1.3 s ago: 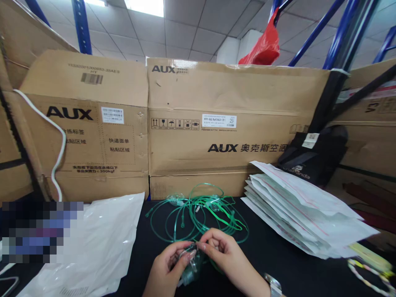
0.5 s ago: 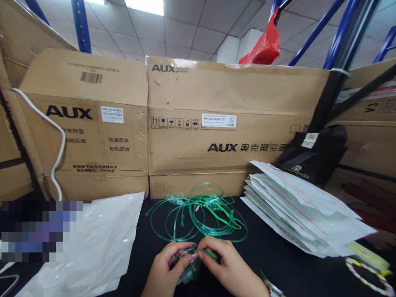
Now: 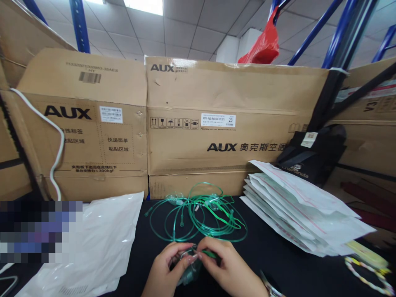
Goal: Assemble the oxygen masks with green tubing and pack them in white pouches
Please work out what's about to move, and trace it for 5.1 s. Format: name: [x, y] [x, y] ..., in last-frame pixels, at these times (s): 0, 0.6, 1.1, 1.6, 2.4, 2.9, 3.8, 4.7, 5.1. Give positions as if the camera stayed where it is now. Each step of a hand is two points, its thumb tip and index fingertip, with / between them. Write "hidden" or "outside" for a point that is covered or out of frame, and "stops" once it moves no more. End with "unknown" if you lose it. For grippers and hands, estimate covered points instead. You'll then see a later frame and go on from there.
oxygen mask with green strap: [191, 266] [191, 271] [190, 273] [190, 273] [192, 271] [192, 274] stops
left hand: [193, 254]/[194, 247] [189, 251]/[197, 252] [190, 252]/[196, 254] [189, 253]/[196, 255] [190, 253]/[196, 259] [191, 251]/[195, 258] [190, 253]/[195, 259] [190, 255]/[196, 260] [191, 256]/[197, 263]
right hand: [200, 254]/[198, 260] [202, 262]/[198, 270] [201, 261]/[199, 271] [200, 258]/[199, 267] [198, 251]/[199, 259] [205, 265]/[201, 269] [203, 266]/[203, 277] [205, 265]/[200, 273] [204, 265]/[200, 275]

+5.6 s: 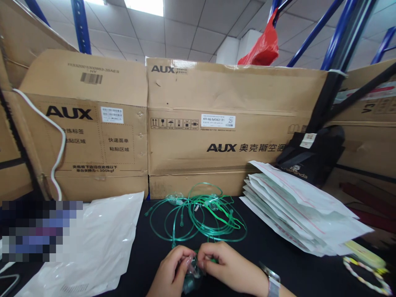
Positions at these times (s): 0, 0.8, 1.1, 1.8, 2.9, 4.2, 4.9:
oxygen mask with green strap: [192, 275] [193, 275] [194, 274] [196, 274] [190, 255] [178, 215] [189, 250]
left hand: [190, 255]/[196, 262] [190, 257]/[194, 243] [190, 257]/[186, 228] [199, 270]/[181, 227] [187, 240]/[182, 223] [162, 217]/[162, 209] [203, 294]/[209, 280]
right hand: [204, 264]/[200, 273] [198, 259]/[201, 258] [197, 262]/[202, 248] [195, 258]/[194, 258] [199, 240]/[193, 239] [221, 215]/[209, 215] [220, 209]/[219, 210]

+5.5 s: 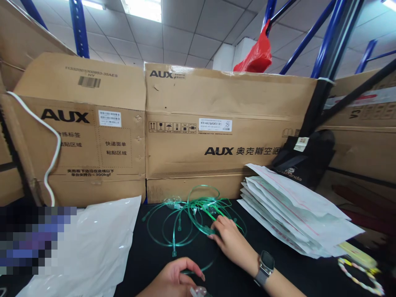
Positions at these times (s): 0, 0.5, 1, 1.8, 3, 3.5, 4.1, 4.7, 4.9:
oxygen mask with green strap: [199, 292] [204, 292] [202, 291] hidden [197, 278] stops
green oxygen tubing: [170, 226] [170, 226] [170, 226] [184, 205] [209, 169] [204, 159] [176, 185] [164, 168] [170, 171]
green oxygen tubing: [212, 214] [220, 201] [218, 215] [224, 229] stops
oxygen mask with green strap: [174, 205] [174, 205] [174, 205] [177, 205] [192, 222] stops
left hand: [203, 293]/[200, 278] [201, 286]/[200, 272] [207, 293]/[203, 279] outside/[206, 291] [177, 250]/[183, 242] [176, 169]/[178, 176] [161, 165]/[162, 172] [128, 146]/[125, 162] [137, 148]/[136, 162]
right hand: [211, 234]/[210, 233] [233, 162]/[230, 168] [236, 224]/[229, 229] [200, 188]/[202, 196] [248, 148]/[245, 158] [246, 149]/[241, 160] [205, 168]/[202, 165] [188, 179]/[188, 189] [190, 179]/[189, 185]

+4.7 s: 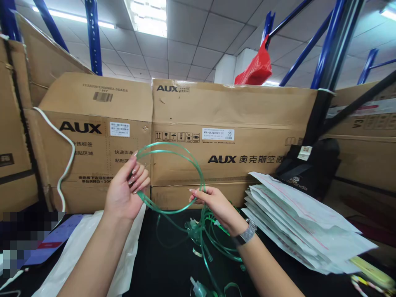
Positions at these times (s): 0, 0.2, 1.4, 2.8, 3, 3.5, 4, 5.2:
green oxygen tubing: [170, 178] [176, 182] [190, 186] [224, 163] [220, 165] [212, 175] [193, 185] [189, 208]
left hand: [137, 157]/[135, 173] [146, 159]/[145, 173] [164, 175]/[167, 188] [221, 208]/[229, 222] [199, 190]/[207, 196] [179, 182]/[179, 184] [183, 177]/[188, 175] [184, 177]/[180, 189]
right hand: [192, 189]/[192, 198] [194, 189]/[193, 193] [218, 170]/[210, 174] [241, 161]/[238, 182] [241, 159]/[238, 183] [228, 165]/[228, 185] [206, 178]/[210, 198] [213, 174]/[212, 163]

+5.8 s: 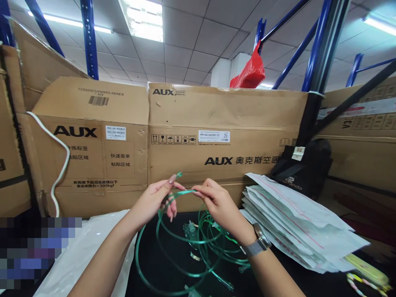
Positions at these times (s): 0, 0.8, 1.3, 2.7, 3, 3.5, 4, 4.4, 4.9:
green oxygen tubing: [181, 231] [183, 222] [180, 203] [157, 165] [158, 172] [150, 171] [174, 213] [184, 218] [184, 217]
left hand: [179, 178]/[186, 189] [175, 176]/[176, 191] [143, 169]/[149, 178] [116, 159]/[123, 179] [120, 159]/[124, 175] [115, 160]/[122, 167] [165, 178]/[157, 191] [179, 180]/[174, 195] [174, 176]/[176, 191]
right hand: [198, 192]/[188, 191] [198, 188]/[191, 183] [211, 180]/[206, 185] [185, 191]/[178, 194] [218, 176]/[217, 178] [259, 161]/[244, 168] [224, 168]/[219, 177] [209, 175]/[205, 182] [197, 185]/[191, 185]

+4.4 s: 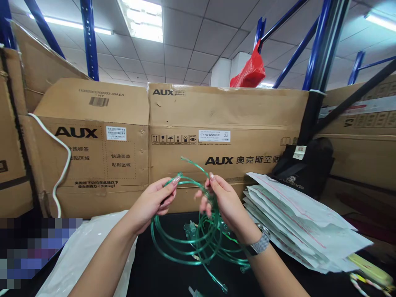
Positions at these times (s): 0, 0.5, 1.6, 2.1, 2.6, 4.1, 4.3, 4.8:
green oxygen tubing: [184, 218] [185, 217] [190, 227] [185, 206] [189, 207] [194, 185] [196, 188] [162, 224]
left hand: [179, 180]/[174, 195] [175, 176]/[177, 191] [188, 186]/[188, 196] [162, 168]/[165, 185] [168, 170]/[167, 186] [171, 171]/[184, 174] [174, 172]/[176, 187] [146, 200]/[147, 217]
right hand: [210, 174]/[205, 182] [198, 185]/[192, 185] [193, 196]/[189, 197] [204, 182]/[213, 199] [211, 174]/[211, 190] [222, 170]/[220, 177] [220, 170]/[212, 172] [192, 268]/[198, 267]

